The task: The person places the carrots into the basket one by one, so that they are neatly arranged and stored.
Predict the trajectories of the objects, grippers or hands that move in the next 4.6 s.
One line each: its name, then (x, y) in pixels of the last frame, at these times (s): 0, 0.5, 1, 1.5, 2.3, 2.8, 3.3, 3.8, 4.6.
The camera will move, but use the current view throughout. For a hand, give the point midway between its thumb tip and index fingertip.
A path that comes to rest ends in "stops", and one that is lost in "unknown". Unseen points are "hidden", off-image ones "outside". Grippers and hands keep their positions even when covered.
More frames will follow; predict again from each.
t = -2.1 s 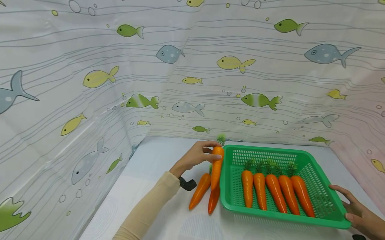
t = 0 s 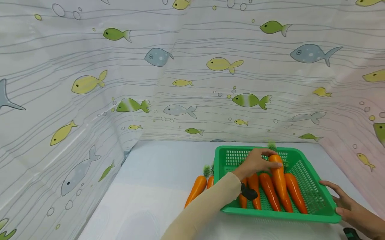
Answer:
orange carrot with green top: (279, 177) (292, 185) (301, 189) stops
left hand: (277, 161) (288, 169) (294, 177) (292, 173) (259, 155) (223, 156) (203, 170) (200, 178) (201, 183)

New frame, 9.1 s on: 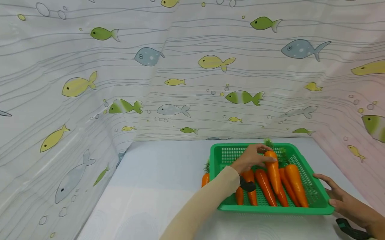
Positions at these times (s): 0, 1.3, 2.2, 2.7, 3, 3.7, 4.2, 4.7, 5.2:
orange carrot with green top: (274, 172) (285, 184) stops
orange carrot with green top: (205, 181) (205, 181) (205, 181) (205, 181) (205, 181) (205, 181) (196, 195) (193, 193) (190, 193)
left hand: (272, 157) (276, 167) (249, 152) (233, 154) (219, 154) (203, 172) (206, 181) (204, 182) (200, 179)

